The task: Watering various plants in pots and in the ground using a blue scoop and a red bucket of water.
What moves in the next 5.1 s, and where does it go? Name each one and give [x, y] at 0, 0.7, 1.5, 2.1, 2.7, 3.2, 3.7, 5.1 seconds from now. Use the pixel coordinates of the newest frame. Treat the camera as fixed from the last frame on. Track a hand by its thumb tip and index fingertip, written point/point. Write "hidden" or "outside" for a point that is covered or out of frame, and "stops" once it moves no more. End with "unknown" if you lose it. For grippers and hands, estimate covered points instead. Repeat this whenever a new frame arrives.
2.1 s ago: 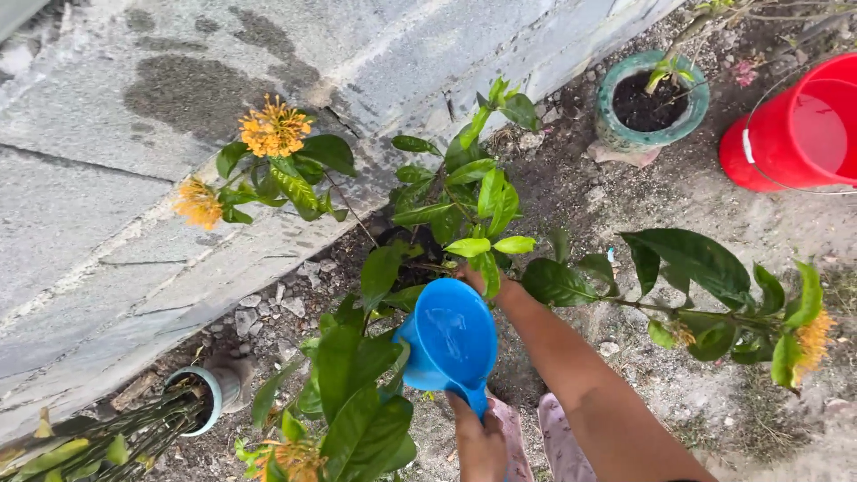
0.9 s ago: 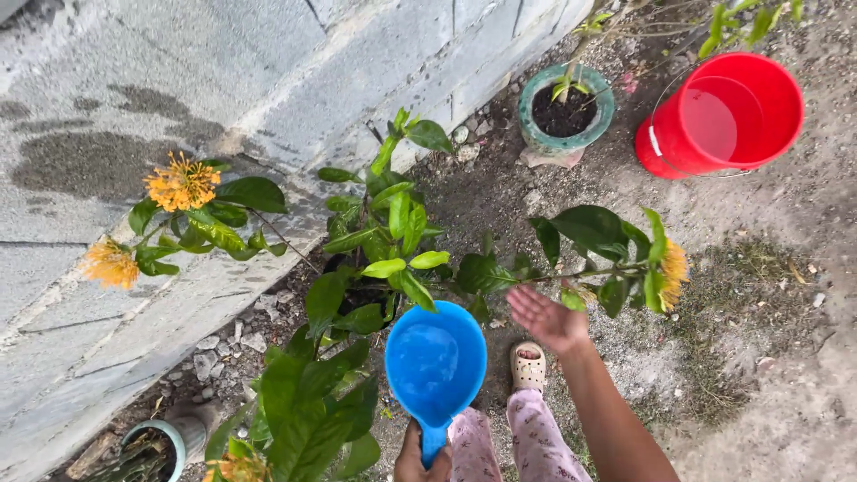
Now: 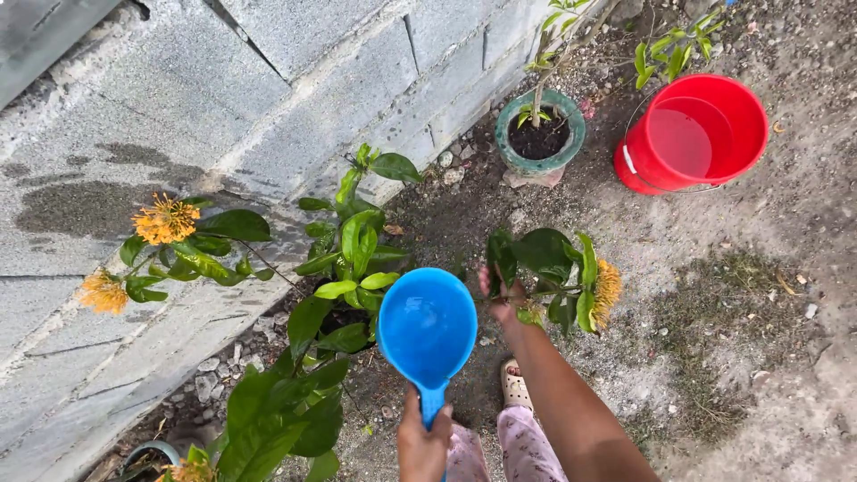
blue plastic water scoop: [427, 333] [375, 381] [407, 303] [404, 280] [412, 269] [402, 280] [413, 412] [366, 364]
left hand: [447, 410]/[419, 374] [396, 454]/[363, 423] [428, 374]/[395, 343] [420, 359]/[386, 321] [427, 346]/[396, 307] [415, 363]/[407, 336] [406, 468]/[405, 453] [396, 428]/[356, 405]
right hand: [496, 262]/[486, 266] [541, 261]/[497, 259] [458, 254]/[454, 260] [470, 241]/[463, 256] [469, 238]/[470, 229] [462, 251]/[465, 249] [481, 272]/[476, 288] [418, 292]/[412, 278]

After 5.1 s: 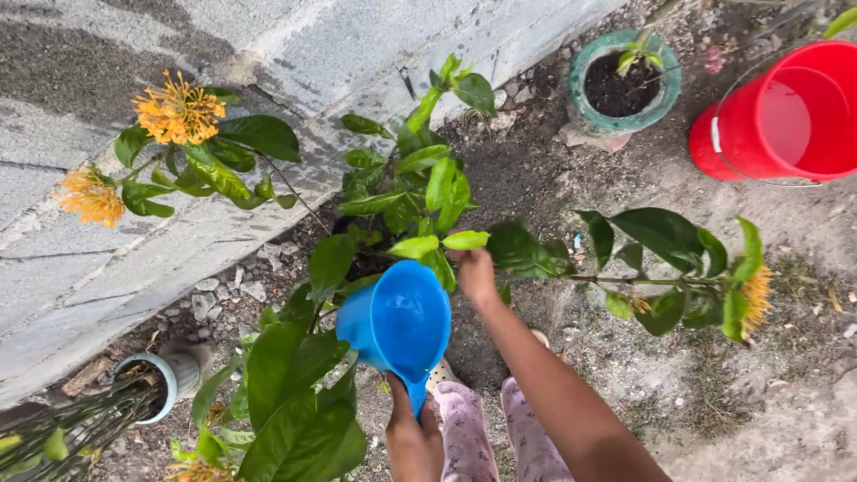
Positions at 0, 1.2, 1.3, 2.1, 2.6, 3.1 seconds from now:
blue plastic water scoop: [399, 327] [401, 302] [403, 301] [405, 334] [422, 359] [410, 370]
left hand: [427, 403]/[384, 371] [426, 372]/[387, 342] [427, 372]/[388, 343] [426, 413]/[387, 383] [441, 441]/[413, 409] [427, 449]/[418, 413]
right hand: [461, 250]/[456, 233] [471, 214]/[459, 205] [474, 212]/[458, 202] [459, 218]/[487, 174] [473, 324]/[466, 323] [459, 278]/[447, 293]

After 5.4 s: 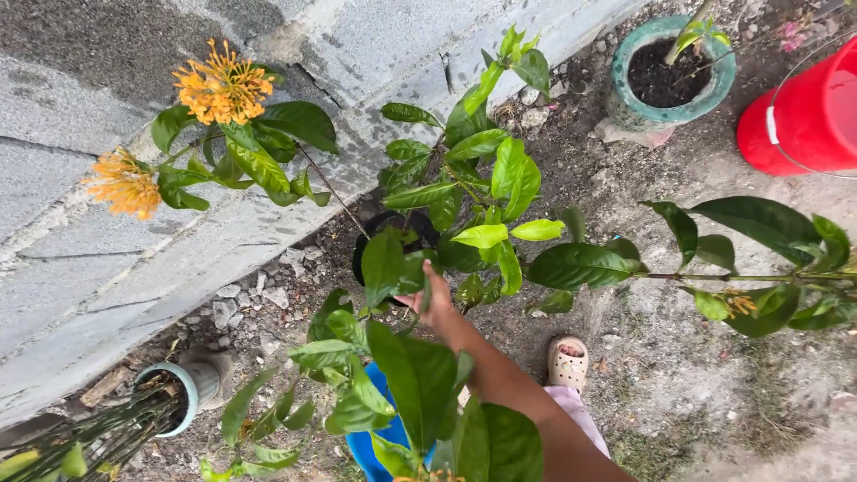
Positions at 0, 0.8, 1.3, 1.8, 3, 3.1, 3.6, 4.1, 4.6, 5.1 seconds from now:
right hand: [425, 263]/[417, 272] [464, 302]/[441, 337] [347, 400]/[343, 364] [395, 314]/[407, 295] outside outside outside outside outside outside/[285, 480]

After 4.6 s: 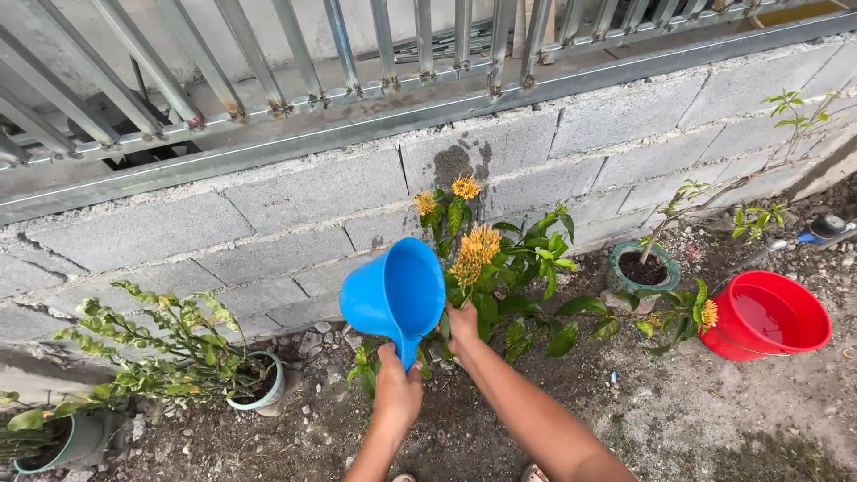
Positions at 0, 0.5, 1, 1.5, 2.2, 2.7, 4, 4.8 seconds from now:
blue plastic water scoop: [396, 296] [390, 289] [387, 289] [402, 295] [376, 306] [415, 283] [396, 274] [416, 284]
left hand: [415, 367]/[403, 353] [410, 367]/[402, 351] [409, 361]/[400, 347] [421, 350]/[408, 339] [386, 359]/[380, 349] [403, 338]/[403, 328] [384, 319]/[385, 313] [395, 342]/[397, 326]
right hand: [444, 302]/[447, 302] [450, 293]/[458, 303] [448, 293]/[461, 292] [453, 294]/[465, 293] [486, 337]/[504, 325] [443, 324]/[456, 339] [453, 297]/[457, 308] [500, 337]/[506, 334]

